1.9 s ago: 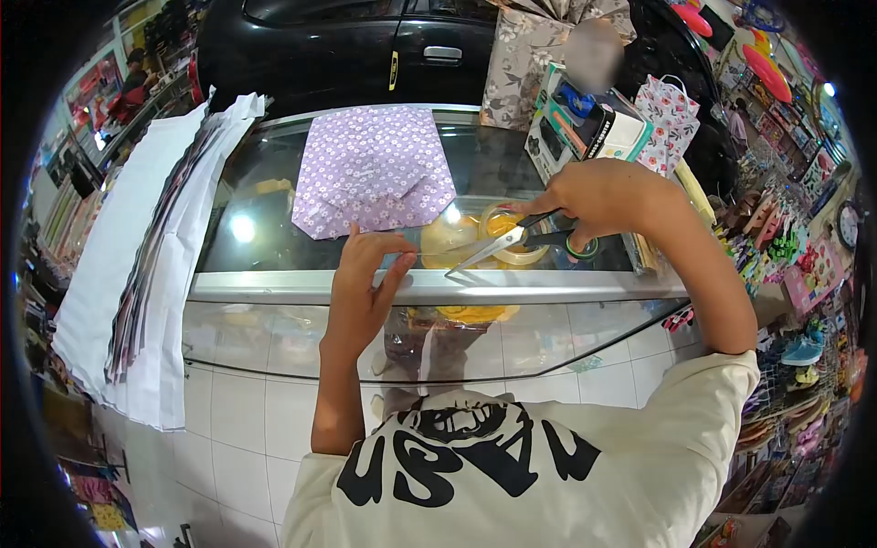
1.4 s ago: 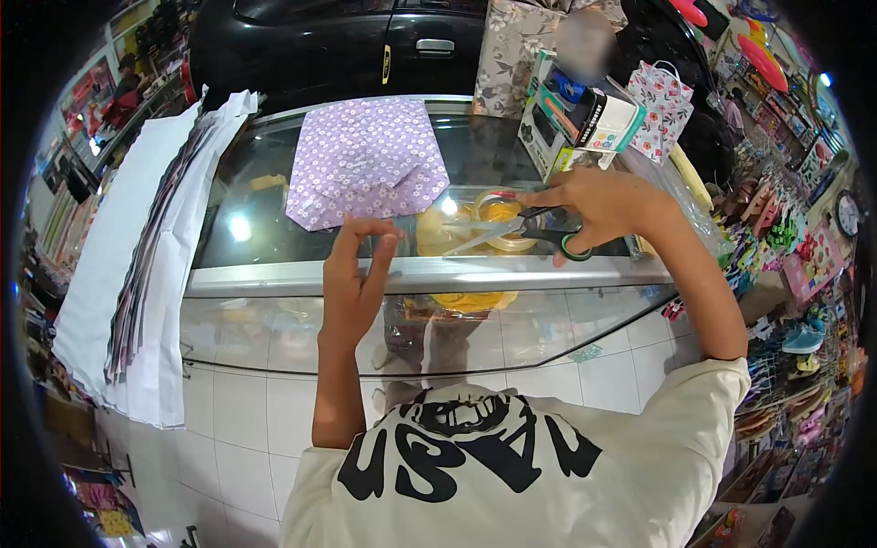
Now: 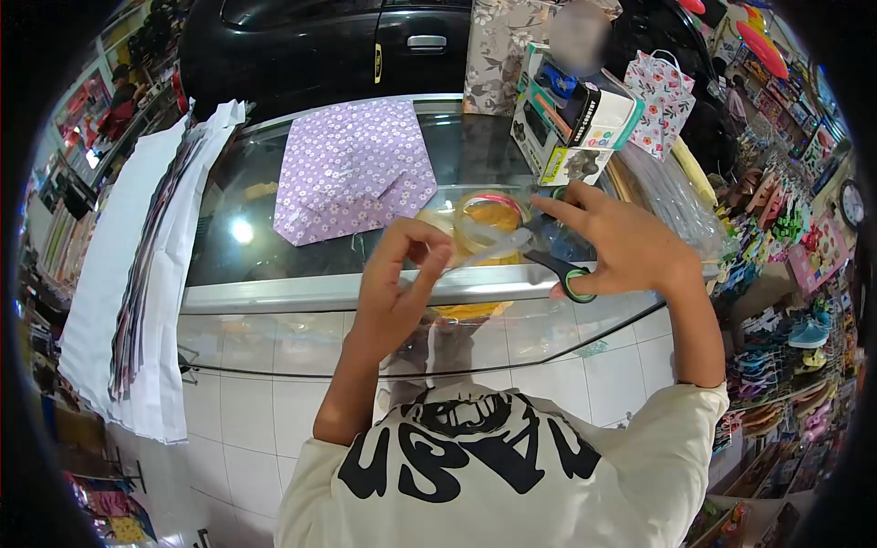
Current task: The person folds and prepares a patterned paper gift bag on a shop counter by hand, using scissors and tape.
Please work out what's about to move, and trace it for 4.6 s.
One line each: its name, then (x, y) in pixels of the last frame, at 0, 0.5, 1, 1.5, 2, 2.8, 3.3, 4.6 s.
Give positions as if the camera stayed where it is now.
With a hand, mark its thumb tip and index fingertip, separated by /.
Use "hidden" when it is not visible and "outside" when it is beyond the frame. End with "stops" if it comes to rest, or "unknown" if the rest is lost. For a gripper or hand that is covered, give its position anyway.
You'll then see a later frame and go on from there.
black and green scissors: (528, 242) (528, 249) (525, 254) (521, 299) (587, 233) stops
strip of clear tape: hidden hidden hidden (396, 244) (388, 211) (453, 245) (474, 240) (481, 204)
left hand: (441, 255)/(441, 241) (448, 282)/(431, 244) (434, 284)/(415, 238) (389, 239)/(395, 238) (399, 216)/(342, 159) (442, 263)/(381, 198) (456, 255)/(410, 223) (418, 267)/(413, 263)
right hand: (567, 290)/(541, 199) (565, 304)/(541, 201) (572, 304)/(538, 207) (578, 344)/(535, 245) (609, 271)/(612, 235) (471, 248)/(481, 233) (484, 224)/(492, 218) (496, 189)/(504, 175)

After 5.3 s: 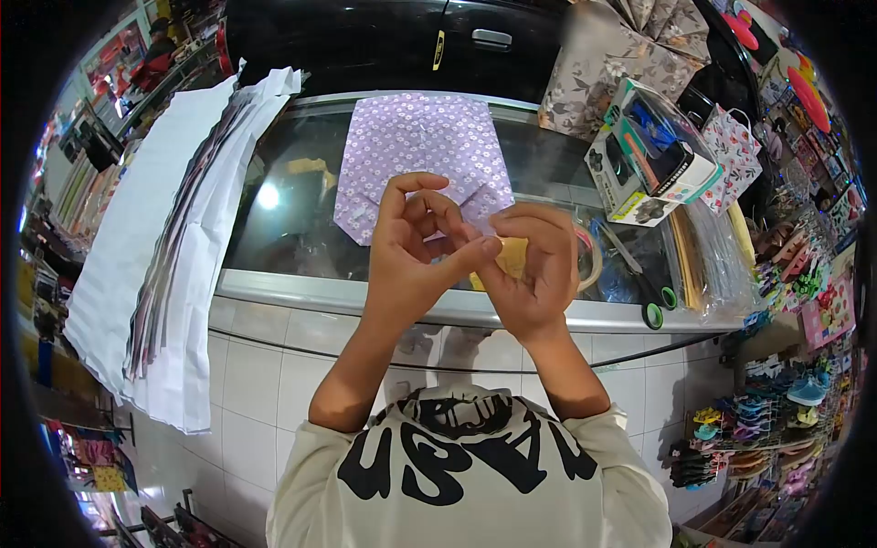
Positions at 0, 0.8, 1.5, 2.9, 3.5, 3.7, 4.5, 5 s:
strip of clear tape: (485, 236) (424, 201) (426, 211) (430, 212) (438, 188) hidden hidden hidden
left hand: (488, 245)/(442, 179) (394, 207)/(372, 153) (403, 205)/(402, 171) (414, 209)/(406, 157) (400, 204)/(414, 183) (382, 237)/(417, 204) (376, 214)/(379, 169) (422, 244)/(420, 178)
right hand: (469, 238)/(500, 221) (450, 183)/(456, 157) (450, 210)/(453, 206) (449, 210)/(459, 198) (480, 219)/(454, 188) (476, 244)/(444, 206) (490, 225)/(480, 201) (489, 223)/(477, 206)

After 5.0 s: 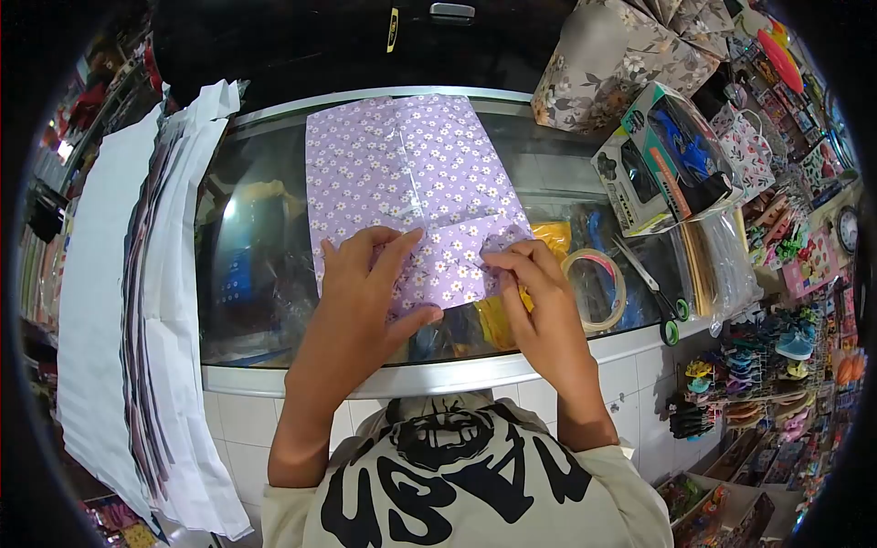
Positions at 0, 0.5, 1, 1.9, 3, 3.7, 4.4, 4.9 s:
left hand: (431, 317)/(417, 236) (431, 321)/(420, 242) (428, 323)/(421, 266) (571, 449)/(569, 413) (675, 464)/(677, 461) (666, 467)/(665, 463) (473, 484)/(462, 518) (332, 299)/(305, 282)
right hand: (507, 278)/(491, 259) (490, 274)/(485, 266) (489, 269)/(489, 270) (587, 452)/(596, 416) (671, 462)/(685, 436) (663, 466)/(676, 434) (634, 442)/(644, 428) (450, 332)/(431, 292)

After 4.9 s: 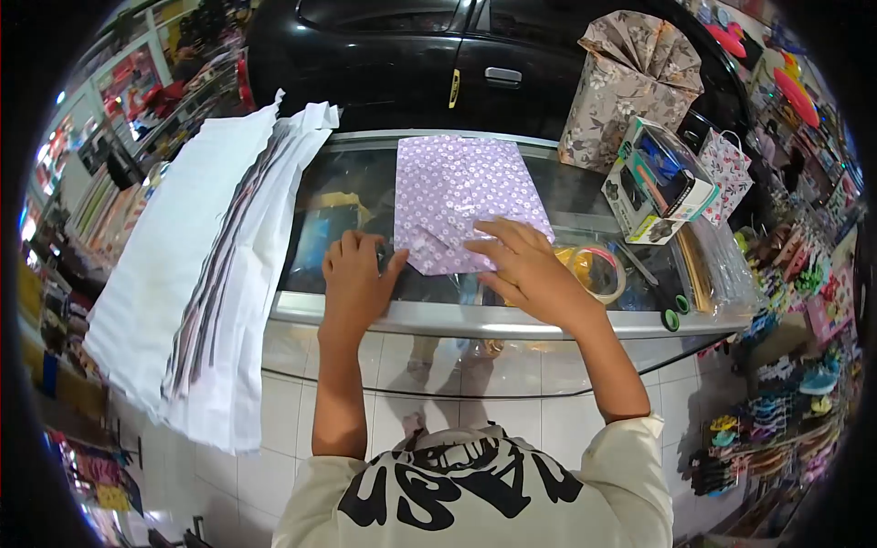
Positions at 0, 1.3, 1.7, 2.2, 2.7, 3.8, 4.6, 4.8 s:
purple floral paper bag: (466, 200) (451, 205) (450, 204) (452, 207) (451, 210) (453, 224) (467, 208) (470, 207)
left hand: (400, 254)/(381, 242) (389, 252)/(375, 212) (400, 264)/(381, 206) (395, 270)/(382, 204) (393, 274)/(374, 207) (396, 273)/(362, 207) (394, 276)/(385, 230) (394, 277)/(387, 234)
right hand: (483, 278)/(472, 248) (425, 252)/(403, 239) (425, 251)/(406, 235) (416, 249)/(397, 236) (420, 256)/(399, 229) (411, 235)/(373, 215) (423, 239)/(393, 222) (423, 238)/(402, 230)

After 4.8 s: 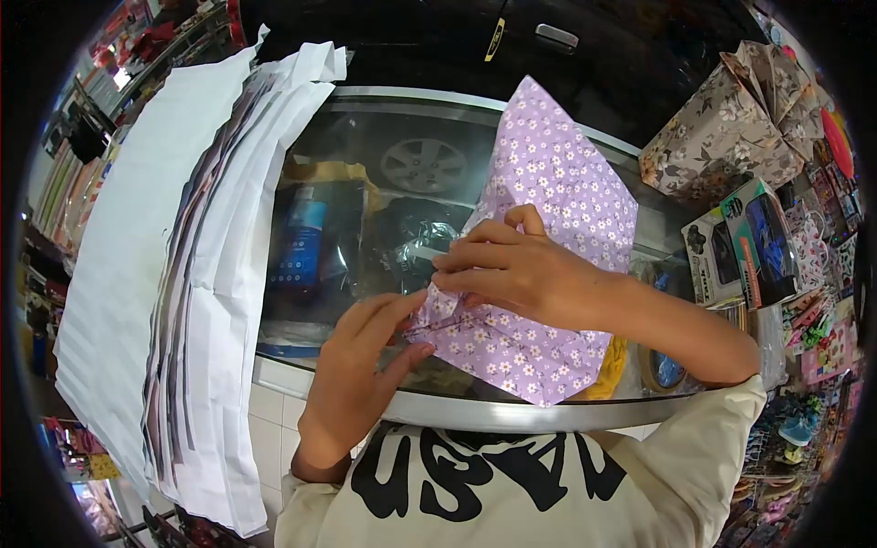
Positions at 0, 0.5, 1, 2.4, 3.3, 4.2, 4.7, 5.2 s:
purple floral paper bag: (541, 247) (547, 252) (541, 268) (543, 263) (548, 259) (548, 261) (551, 266) (558, 262)
left hand: (427, 353)/(422, 294) (425, 352)/(429, 303) (426, 351)/(433, 306) (424, 353)/(423, 304) (409, 349)/(425, 314) (414, 353)/(424, 326) (453, 408)/(433, 310) (485, 418)/(458, 296)
right hand: (477, 302)/(445, 287) (486, 350)/(447, 301) (492, 289)/(451, 242) (486, 365)/(443, 305) (485, 362)/(435, 308) (483, 362)/(436, 320) (477, 355)/(444, 276) (480, 358)/(460, 258)

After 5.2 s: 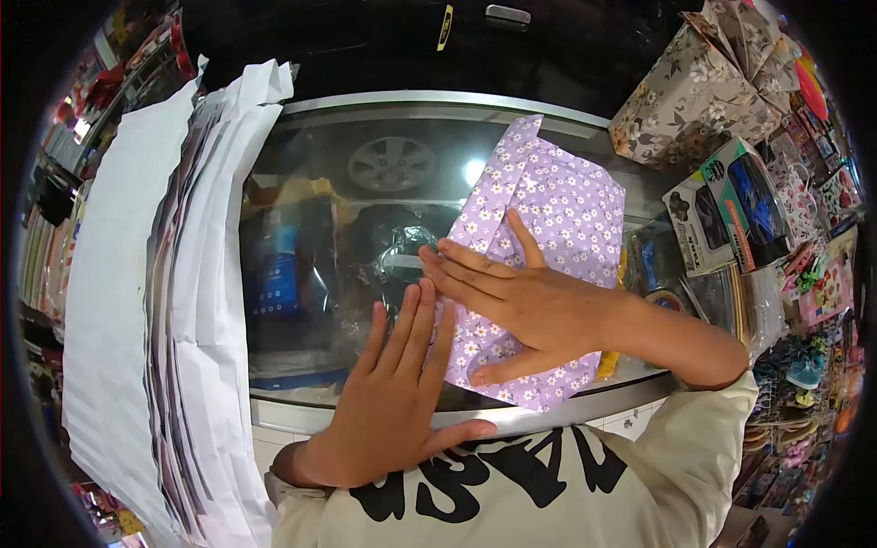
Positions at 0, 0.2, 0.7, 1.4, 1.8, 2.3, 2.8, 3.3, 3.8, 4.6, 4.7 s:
purple floral paper bag: (537, 258) (536, 253) (530, 271) (533, 271) (539, 275) (532, 269) (537, 263) (525, 267) (452, 242) (443, 262) (443, 269)
left hand: (486, 427)/(438, 309) (491, 432)/(443, 310) (489, 426)/(446, 310) (487, 425)/(446, 311) (489, 421)/(444, 314) (490, 424)/(446, 308) (490, 424)/(444, 311) (491, 426)/(439, 310) (399, 347)/(340, 275) (428, 401)/(409, 343) (421, 399)/(407, 353)
right hand: (471, 368)/(435, 268) (476, 319)/(447, 232) (511, 217)/(483, 167) (519, 167)/(496, 134) (552, 85)/(541, 48) (482, 180)/(475, 140) (378, 223)/(379, 156) (441, 94)/(457, 62) (489, 399)/(439, 318) (458, 391)/(436, 342) (462, 394)/(442, 344)

